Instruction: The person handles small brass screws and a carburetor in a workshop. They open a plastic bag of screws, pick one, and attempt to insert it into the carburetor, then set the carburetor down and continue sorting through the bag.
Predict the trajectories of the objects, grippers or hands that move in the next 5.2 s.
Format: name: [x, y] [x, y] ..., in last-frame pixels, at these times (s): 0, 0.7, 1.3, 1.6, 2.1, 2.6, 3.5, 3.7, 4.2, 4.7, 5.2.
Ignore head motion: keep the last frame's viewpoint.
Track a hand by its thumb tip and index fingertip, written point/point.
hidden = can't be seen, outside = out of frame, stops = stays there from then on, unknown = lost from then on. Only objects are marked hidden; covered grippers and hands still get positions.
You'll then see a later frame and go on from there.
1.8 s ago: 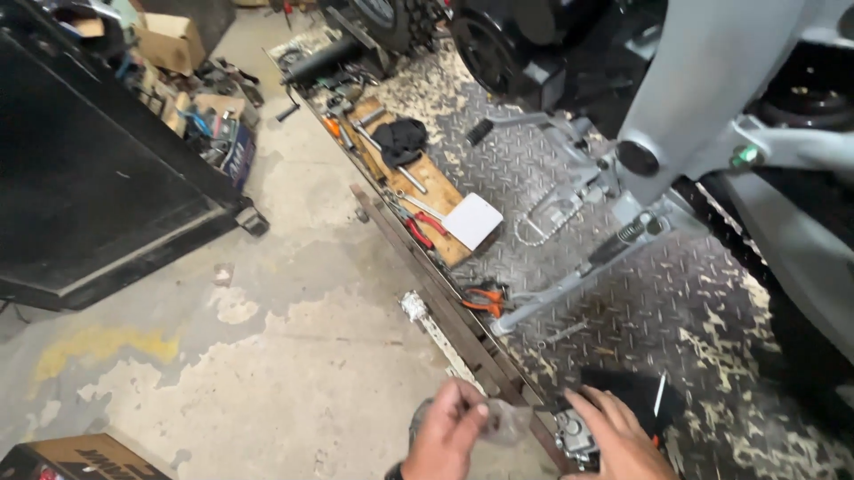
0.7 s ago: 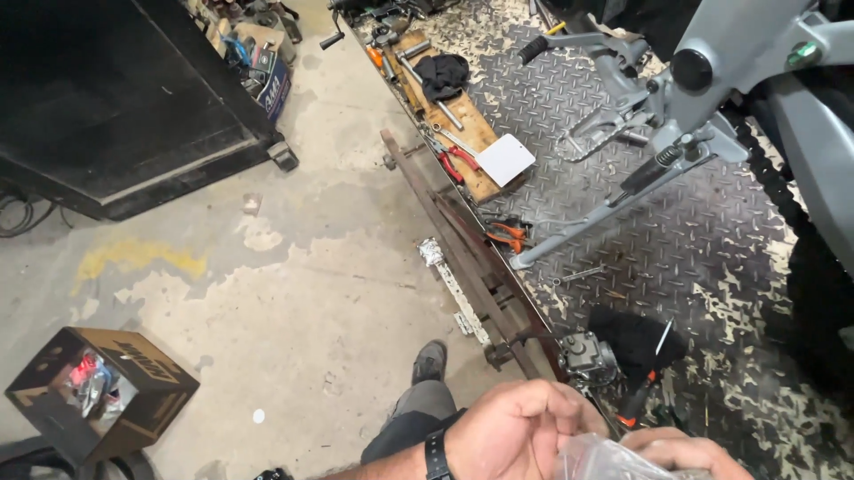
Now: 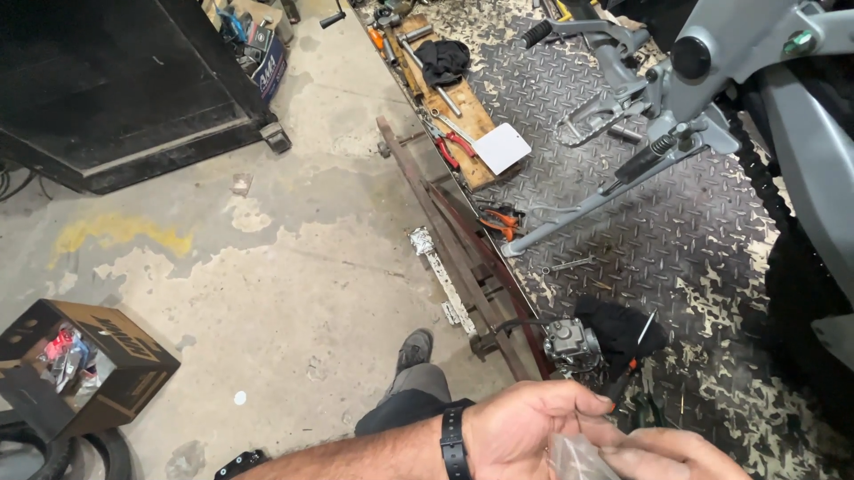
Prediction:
clear plastic bag: [582, 461] [665, 475] outside outside outside outside outside outside [657, 474] [654, 472] outside
handful of small brass screws: hidden [567, 475] outside outside outside outside outside outside outside stops
left hand: [602, 405]/[630, 448] [604, 424]/[640, 473] [621, 441]/outside [616, 431]/[623, 450] [610, 420]/[642, 475] [611, 428]/outside outside outside [612, 473]/[629, 473] [603, 461]/[615, 470] outside/[614, 469]
right hand: [633, 463]/[618, 448] outside/[669, 447] outside outside/[680, 439] outside/[685, 435] [792, 472]/[712, 434] [721, 474]/[701, 454] outside/[721, 461] outside/[721, 474] outside outside/[716, 473]

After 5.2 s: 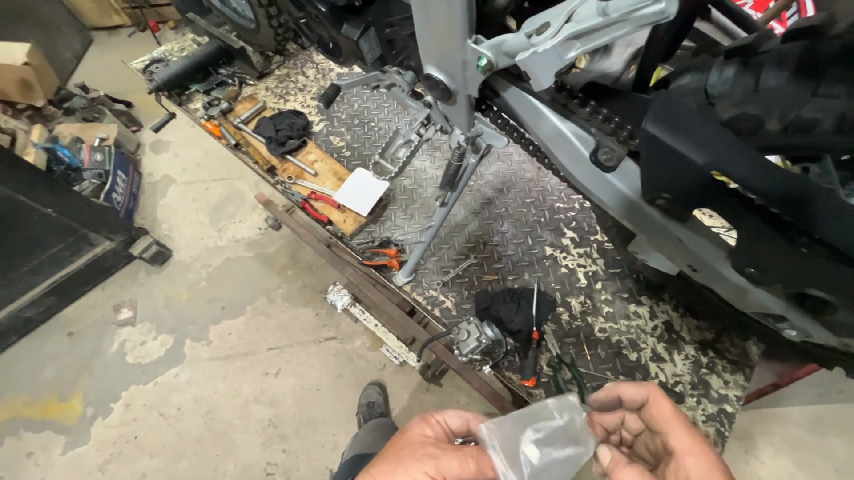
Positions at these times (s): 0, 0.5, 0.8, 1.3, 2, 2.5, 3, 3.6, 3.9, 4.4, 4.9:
clear plastic bag: [538, 440] [545, 440] [542, 440] [547, 441] [549, 441] [577, 421] [588, 395] [555, 415] [554, 423] [549, 428] [574, 409]
left hand: [505, 461]/[508, 441] [499, 443]/[498, 432] [493, 459]/[510, 435] [503, 445]/[498, 439] [507, 444]/[508, 425] [485, 425]/[495, 436] [470, 396]/[526, 428] [486, 438]/[515, 423] [498, 434]/[511, 429] [498, 436]/[508, 430] [472, 414]/[520, 429]
right hand: [599, 450]/[591, 402] [609, 461]/[600, 401] [603, 462]/[595, 402] [609, 470]/[599, 402] [591, 459]/[579, 446] [624, 415]/[620, 398] [641, 402]/[632, 384] [615, 412]/[605, 400] [631, 390]/[588, 400] [600, 421]/[596, 410] [622, 406]/[617, 390]

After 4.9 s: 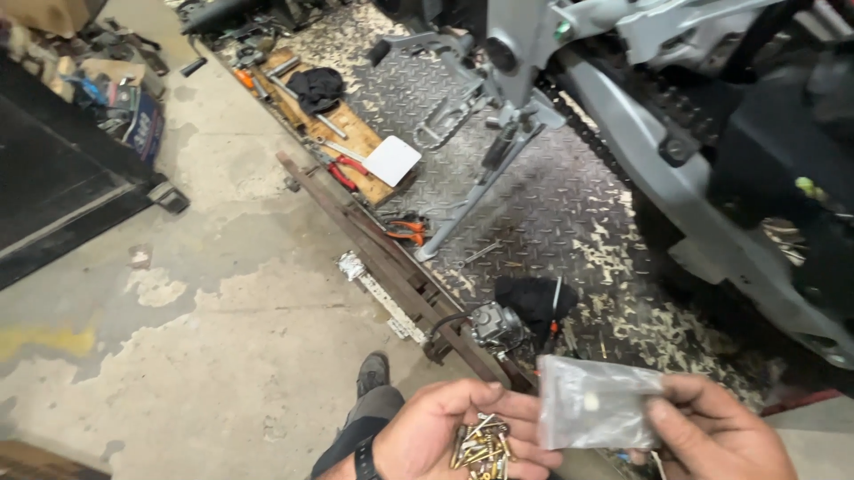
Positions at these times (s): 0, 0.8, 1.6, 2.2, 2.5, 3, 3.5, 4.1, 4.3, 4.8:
clear plastic bag: [598, 404] [602, 382] [612, 390] [516, 353] [489, 364] [498, 360] [503, 368] stops
handful of small brass screws: [482, 447] [468, 446] [469, 443] [469, 448] [466, 450] [475, 443] [475, 455] [473, 463] stops
left hand: [501, 396]/[548, 417] [466, 396]/[536, 396] [450, 369]/[534, 390] [466, 380]/[541, 406] [475, 374]/[533, 405] [477, 369]/[537, 392] [479, 381]/[520, 400] [485, 389]/[500, 411] [484, 390]/[509, 409] [485, 388]/[532, 410]
right hand: [650, 407]/[646, 390] [641, 395]/[641, 387] [648, 406]/[644, 392] [565, 352]/[552, 332] [536, 351]/[522, 328] [528, 431]/[518, 421] [500, 441]/[493, 421] [491, 457]/[485, 453] outside/[481, 473] [501, 474]/[479, 461]

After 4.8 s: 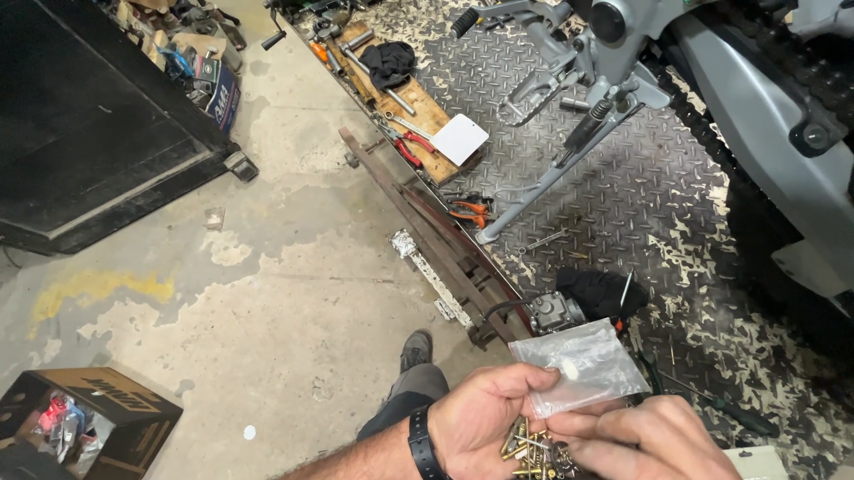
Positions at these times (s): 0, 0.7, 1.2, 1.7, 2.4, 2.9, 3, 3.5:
left hand: [555, 378]/[607, 407] [560, 379]/[580, 406] [559, 373]/[621, 404] [565, 374]/[627, 399] [561, 375]/[593, 407] [559, 378]/[612, 401] [558, 377]/[621, 401] [556, 379]/[572, 406]
right hand: [581, 466]/[554, 449] [561, 463]/[547, 432] [582, 458]/[573, 437] [575, 456]/[574, 427] [576, 471]/[561, 451] [592, 467]/[585, 440] [570, 469]/[566, 447] [561, 457]/[563, 440]

